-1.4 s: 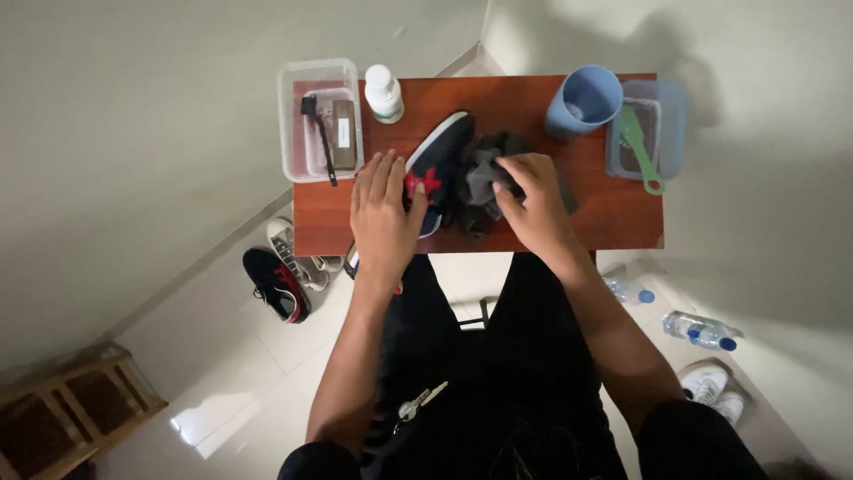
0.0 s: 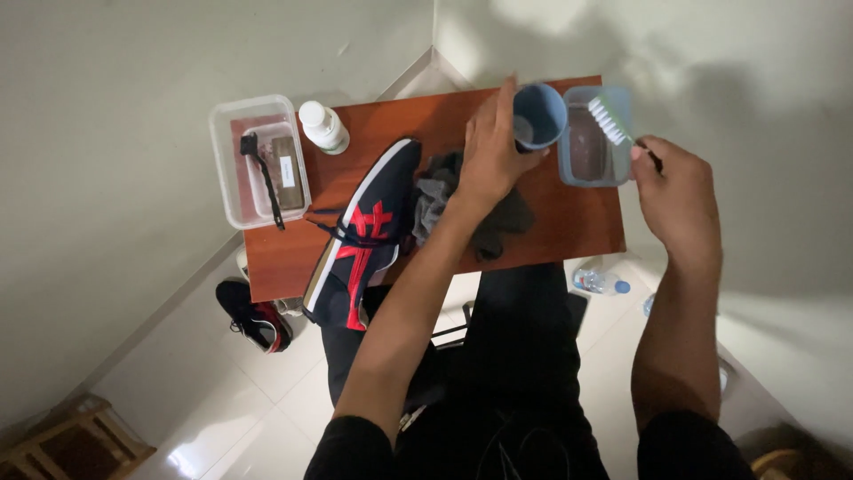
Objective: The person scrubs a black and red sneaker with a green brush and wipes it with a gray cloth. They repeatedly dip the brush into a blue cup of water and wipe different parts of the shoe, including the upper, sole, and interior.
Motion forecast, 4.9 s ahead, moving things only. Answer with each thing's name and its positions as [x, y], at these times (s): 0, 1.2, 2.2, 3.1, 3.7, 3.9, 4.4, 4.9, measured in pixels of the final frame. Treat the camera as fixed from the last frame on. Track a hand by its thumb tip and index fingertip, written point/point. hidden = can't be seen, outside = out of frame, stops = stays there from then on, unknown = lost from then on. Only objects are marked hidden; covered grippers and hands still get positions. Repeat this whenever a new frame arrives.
black and red sneaker: [365, 232] [365, 232] [365, 232] [385, 210] [367, 229] [366, 232] stops
green brush: [621, 133] [549, 147] [543, 139] [534, 141] [532, 141] [532, 142] [540, 132] [534, 141]
gray cloth: [460, 207] [460, 207] [470, 201] [505, 214] [505, 214] [505, 214] [502, 209] [462, 248]
blue cup: [536, 117] [539, 133] [526, 129] [526, 129] [526, 129] [526, 129] [526, 129] [525, 144]
left hand: [545, 153]/[512, 76] [541, 160]/[523, 94] [496, 213]/[502, 214] [376, 234]/[381, 207] [332, 247]/[333, 232] [325, 250]/[323, 245] [554, 254]/[533, 233] [501, 177]/[509, 179]
right hand: [642, 152]/[633, 179] [558, 157]/[562, 157] [558, 134]/[552, 149] [558, 138]/[548, 144] [558, 135]/[542, 135] [558, 136]/[543, 137] [557, 124]/[561, 131] [567, 146]/[563, 145]

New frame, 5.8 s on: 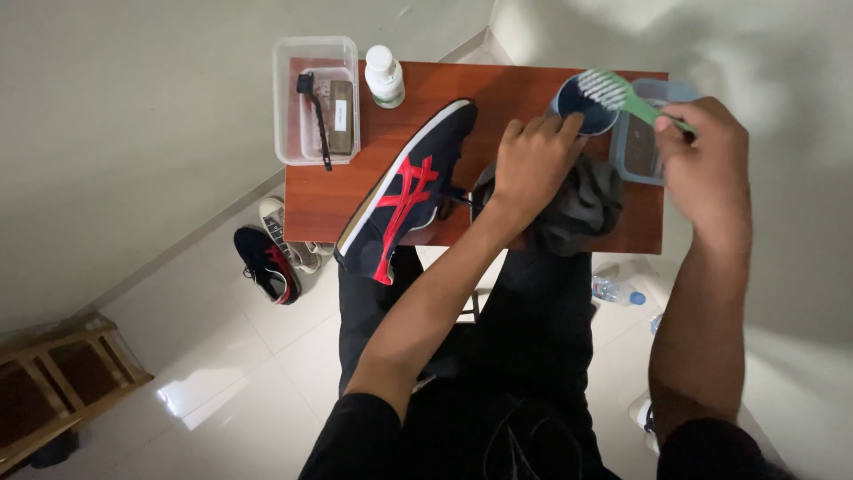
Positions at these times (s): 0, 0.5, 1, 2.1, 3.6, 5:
black and red sneaker: [407, 189] [421, 177] [419, 184] [415, 190] [408, 173] [413, 176]
green brush: [634, 105] [584, 151] [446, 157] [430, 163] [451, 161] [416, 176]
left hand: [582, 134]/[572, 126] [428, 215]/[408, 184] [407, 234]/[387, 204] [412, 227]/[367, 219] [407, 231]/[351, 195] [411, 225]/[359, 192]
right hand: [665, 120]/[658, 109] [588, 205]/[583, 200] [447, 147]/[479, 148] [442, 141]/[462, 161] [470, 142]/[480, 167] [428, 158]/[444, 171]

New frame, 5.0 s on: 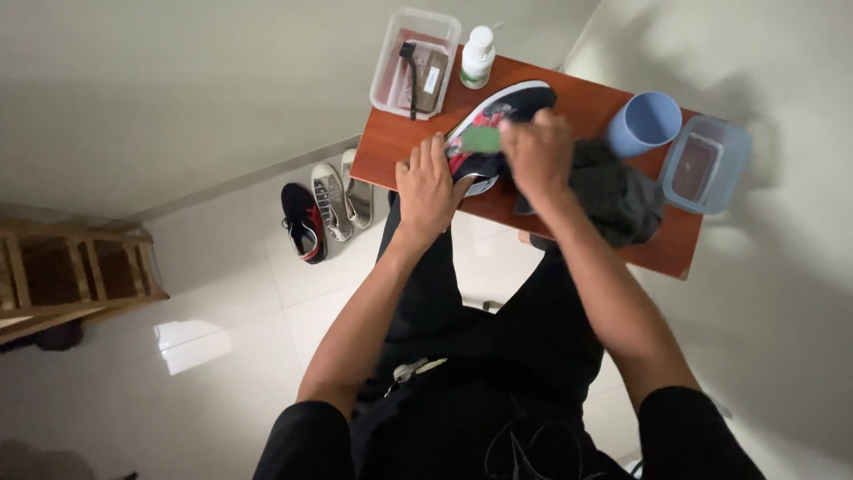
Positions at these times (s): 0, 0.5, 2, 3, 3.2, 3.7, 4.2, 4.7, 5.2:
green brush: [489, 140] [518, 117] [531, 132] [515, 157] [500, 165] [490, 177] [491, 178] [513, 144] [497, 137]
right hand: [505, 125]/[515, 142] [538, 101]/[544, 131] [547, 116]/[558, 145] [532, 140]/[542, 165] [513, 150]/[526, 171] [500, 158]/[516, 178] [501, 159]/[520, 184] [527, 129]/[536, 152] [512, 116]/[527, 141]

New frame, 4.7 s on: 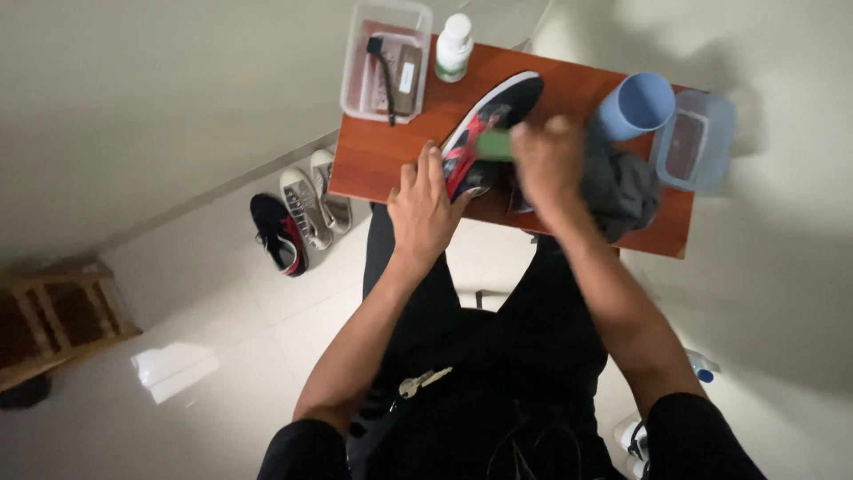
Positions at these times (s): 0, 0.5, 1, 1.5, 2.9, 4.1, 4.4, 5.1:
black and red sneaker: [480, 137] [479, 143] [475, 135] [475, 136] [472, 157] [472, 157] [472, 157] [471, 138]
green brush: [501, 145] [484, 140] [496, 143] [492, 151] [701, 149] [677, 119] [677, 124] [515, 144]
left hand: [471, 196]/[433, 148] [471, 194]/[434, 154] [468, 188]/[426, 147] [470, 191]/[427, 149] [590, 140]/[618, 123] [632, 139]/[626, 113] [570, 166]/[568, 130] [467, 182]/[454, 119]
right hand: [515, 129]/[525, 151] [499, 117]/[515, 141] [517, 121]/[527, 144] [502, 132]/[519, 153] [730, 176]/[719, 154] [696, 139]/[687, 129] [669, 165]/[672, 149] [522, 133]/[537, 166]

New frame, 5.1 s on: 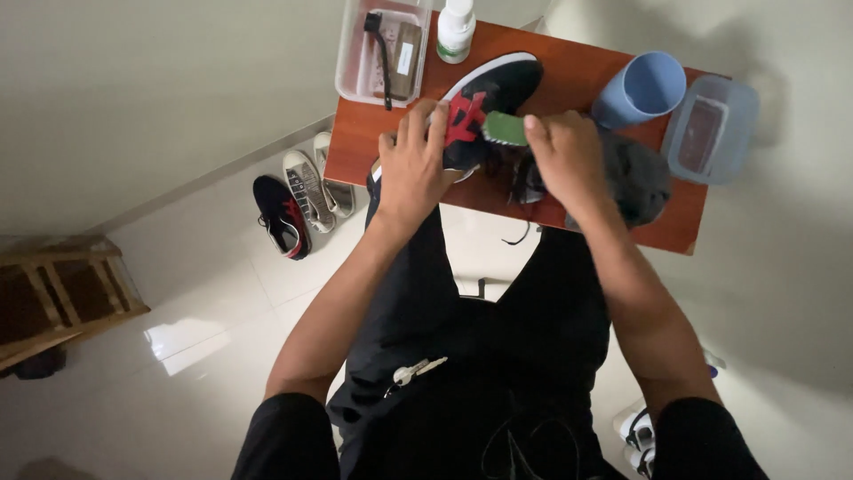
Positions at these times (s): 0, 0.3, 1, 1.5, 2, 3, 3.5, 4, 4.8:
black and red sneaker: [467, 123] [462, 124] [459, 119] [458, 111] [450, 117] [452, 120] [445, 134] [439, 138] [449, 118]
green brush: [512, 129] [502, 129] [493, 130] [460, 135] [493, 113] [458, 129] [441, 139] [467, 132] [459, 149]
left hand: [461, 169]/[446, 103] [459, 160]/[436, 109] [455, 149]/[427, 95] [464, 161]/[419, 83] [437, 172]/[425, 103] [451, 181]/[430, 132] [456, 186]/[417, 141] [447, 186]/[420, 145] [443, 166]/[408, 128]
right hand: [519, 117]/[535, 153] [517, 107]/[537, 139] [507, 114]/[523, 138] [475, 117]/[494, 140] [507, 96]/[525, 116] [469, 99]/[474, 112] [450, 106]/[478, 124] [481, 112]/[499, 125] [466, 130]/[484, 150]

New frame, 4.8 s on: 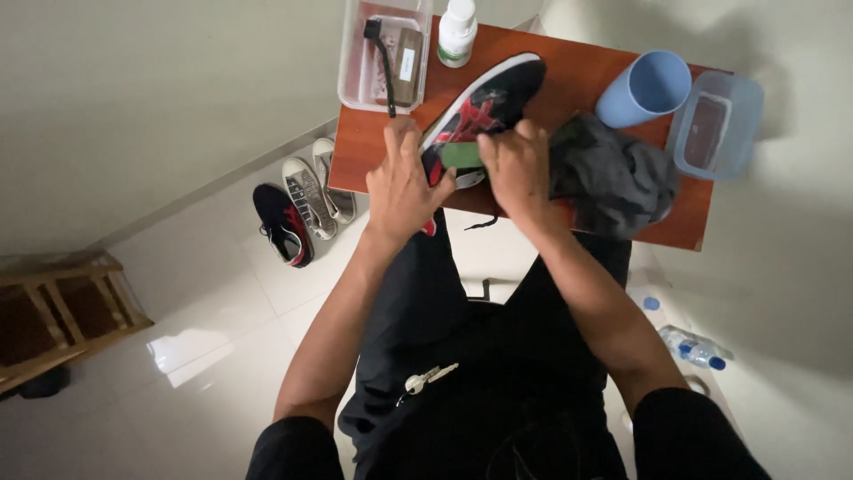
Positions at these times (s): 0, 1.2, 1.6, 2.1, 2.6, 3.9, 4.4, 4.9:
black and red sneaker: [469, 131] [604, 121] [604, 121] [604, 121] [533, 89] [536, 130] [547, 115] [521, 129]
green brush: [468, 155] [656, 93] [671, 89] [697, 82] stops
gray cloth: [610, 176] [626, 174] [634, 172] [620, 176] [582, 174] [580, 172] [565, 180] [568, 183]
left hand: [453, 173]/[418, 136] [558, 177]/[550, 149] [547, 163]/[567, 148] [502, 104]/[509, 93] [479, 116]/[469, 98] [443, 112]/[458, 89] [423, 107]/[456, 95] [418, 106]/[454, 99]
right hand: [475, 136]/[493, 155] [673, 80]/[700, 68] [665, 78]/[693, 60] [532, 151]/[531, 128] [437, 169]/[472, 113] [490, 144]/[498, 106] [442, 203]/[440, 172] [494, 192]/[484, 192]

